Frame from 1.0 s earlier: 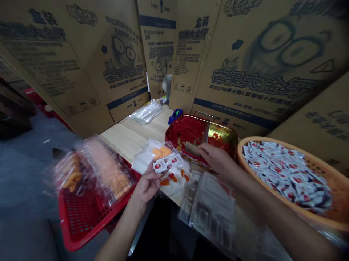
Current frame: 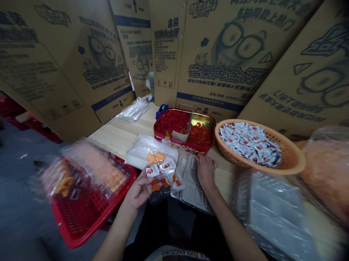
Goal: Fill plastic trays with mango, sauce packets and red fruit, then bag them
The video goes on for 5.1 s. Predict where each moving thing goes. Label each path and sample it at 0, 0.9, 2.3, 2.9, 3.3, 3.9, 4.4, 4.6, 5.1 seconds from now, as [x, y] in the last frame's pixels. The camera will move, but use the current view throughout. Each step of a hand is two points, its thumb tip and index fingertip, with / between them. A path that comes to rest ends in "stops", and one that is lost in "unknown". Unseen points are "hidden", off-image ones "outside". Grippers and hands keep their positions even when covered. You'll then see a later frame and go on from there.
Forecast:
clear plastic compartment tray: [162, 174] [166, 179] [187, 179] [192, 177] [183, 192] [203, 149] [198, 150] [191, 154] [185, 165]
clear plastic tray lid: [196, 184] [169, 181] [187, 178] [191, 176] [184, 189] [202, 148] [197, 149] [189, 153] [183, 163]
clear plastic bag: hidden hidden [150, 153] [168, 156] [160, 199] [167, 187] [171, 188] [171, 185] [177, 187]
left hand: [154, 180]/[153, 162] [150, 169]/[161, 167] [159, 153]/[162, 150] [162, 150]/[163, 151] [168, 172]/[164, 161] [165, 191]/[157, 191] [170, 194]/[163, 195] [168, 189]/[163, 191] [166, 186]/[166, 184]
right hand: [199, 158]/[198, 155] [160, 147]/[161, 151] [195, 167]/[193, 165] [205, 168]/[203, 161] [192, 178]/[192, 172] [217, 149]/[218, 142] [211, 151]/[216, 146] [207, 154]/[212, 149] [199, 162]/[201, 155]

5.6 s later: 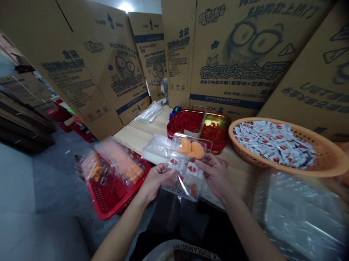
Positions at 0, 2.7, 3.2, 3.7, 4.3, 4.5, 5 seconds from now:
clear plastic compartment tray: [304, 216] [304, 216] [304, 216] [304, 216] [346, 248] outside outside
right hand: [196, 161]/[198, 156] [324, 160]/[319, 154] outside [314, 188]/[300, 179] outside/[344, 199] outside/[346, 192] outside

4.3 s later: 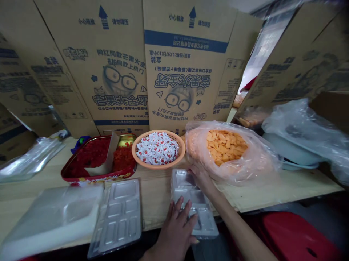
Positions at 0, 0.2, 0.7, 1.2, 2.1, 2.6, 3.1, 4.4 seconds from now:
clear plastic compartment tray: [193, 202] [193, 201] [188, 190] [187, 186] [187, 184] [186, 178] [173, 182] [109, 206]
orange mango slice: hidden hidden hidden hidden [191, 151] [179, 157] [168, 160] [99, 184]
orange mango slice: hidden hidden hidden hidden hidden hidden [201, 138] [109, 179]
left hand: [191, 239]/[197, 215] [192, 238]/[198, 215] [185, 186]/[178, 176] [183, 181]/[174, 173] [190, 177]/[183, 166] [184, 179]/[174, 166] [172, 184]/[166, 169] [92, 218]/[97, 193]
right hand: [189, 168]/[187, 171] [190, 167]/[185, 167] [212, 143]/[208, 146] [206, 146]/[200, 144] [193, 151]/[197, 150] [211, 140]/[208, 141] [199, 138]/[204, 138] [147, 160]/[142, 157]

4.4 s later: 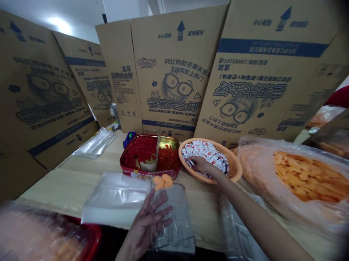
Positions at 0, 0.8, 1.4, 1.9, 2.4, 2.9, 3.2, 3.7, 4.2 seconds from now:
clear plastic compartment tray: [166, 207] [167, 202] [159, 206] [141, 207] [127, 195] [128, 195] [126, 195] [124, 198] [123, 199]
orange mango slice: [159, 183] [163, 180] [153, 184] [132, 188] [115, 183] [115, 184] [114, 185] [113, 186] [111, 187]
orange mango slice: [167, 181] [170, 177] [162, 182] [141, 185] [123, 179] [123, 179] [122, 181] [121, 182] [118, 183]
white and red sauce packets: [191, 162] [164, 196] [158, 202] [139, 205] [124, 193] [126, 193] [124, 193] [124, 194] [122, 195]
red fruit pieces: hidden hidden hidden hidden hidden [143, 193] [137, 198] [120, 212] [127, 212]
left hand: [160, 216]/[154, 189] [164, 216]/[161, 189] [153, 224]/[151, 192] [131, 225]/[129, 196] [120, 210]/[113, 191] [122, 209]/[115, 190] [121, 210]/[115, 191] [110, 202]/[113, 191] [107, 204]/[111, 193]
right hand: [194, 168]/[189, 164] [171, 194]/[162, 195] [175, 200]/[166, 201] [168, 168]/[166, 163] [171, 166]/[168, 167] [144, 190]/[144, 188] [138, 194]/[139, 194] [120, 215]/[114, 221] [129, 196]/[129, 196]

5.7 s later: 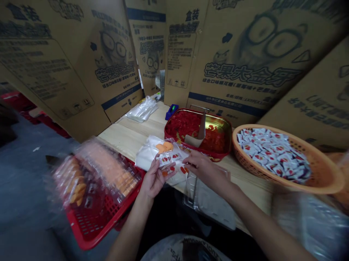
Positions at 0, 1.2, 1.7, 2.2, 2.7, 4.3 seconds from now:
clear plastic compartment tray: [171, 161] hidden [230, 181] [214, 180] [188, 167] [171, 162]
orange mango slice: [161, 149] hidden [217, 160] [200, 160] [177, 152] [161, 148]
orange mango slice: [168, 146] hidden [228, 161] [210, 160] [185, 150] [168, 146]
white and red sauce packets: [171, 157] hidden [228, 176] [212, 174] [187, 163] [169, 158]
red fruit pieces: [176, 170] hidden [237, 196] [219, 194] [191, 181] [175, 172]

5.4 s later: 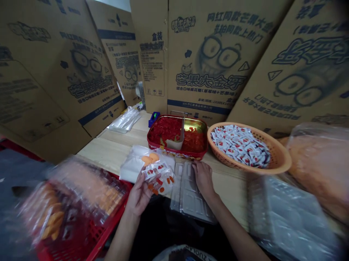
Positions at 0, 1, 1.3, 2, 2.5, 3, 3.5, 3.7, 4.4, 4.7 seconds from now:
clear plastic compartment tray: [157, 173] [171, 185] [172, 186] [200, 184] [200, 186] [189, 196] [212, 146] [209, 138] stops
orange mango slice: [146, 160] [162, 166] [163, 168] [197, 160] [197, 157] [182, 166] [225, 133] [223, 128] [219, 132] [221, 128]
orange mango slice: [154, 157] [166, 165] [171, 167] [208, 162] [209, 161] [193, 166] [234, 141] [233, 135] [229, 138] [230, 136]
white and red sauce packets: [155, 170] [168, 182] [171, 183] [201, 178] [201, 180] [190, 191] [215, 146] [210, 138] [206, 140] [206, 139]
red fruit pieces: [161, 185] [176, 203] [173, 205] [198, 199] [196, 205] [190, 223] [199, 154] [196, 147] [192, 149] [190, 147]
clear plastic tray lid: [196, 192] [175, 187] [173, 187] [200, 184] [200, 186] [188, 195] [212, 146] [210, 138] stops
clear plastic bag: hidden [141, 165] [141, 165] [141, 165] [168, 160] [163, 207] [177, 183] [177, 186] [175, 190] [177, 190]
left hand: [146, 174]/[146, 166] [158, 184]/[161, 172] [161, 188]/[160, 174] [156, 163]/[159, 162] [161, 159]/[162, 160] [165, 173]/[171, 173] [165, 184]/[160, 180] [167, 187]/[162, 181] [167, 189]/[162, 190] [169, 190]/[163, 191]
right hand: [193, 165]/[193, 161] [159, 154]/[160, 154] [170, 159]/[169, 154] [206, 171]/[205, 170] [207, 171]/[205, 168] [195, 178]/[190, 171] [226, 144]/[225, 142] [225, 137]/[223, 134] [218, 141]/[219, 137] [220, 139]/[219, 136]

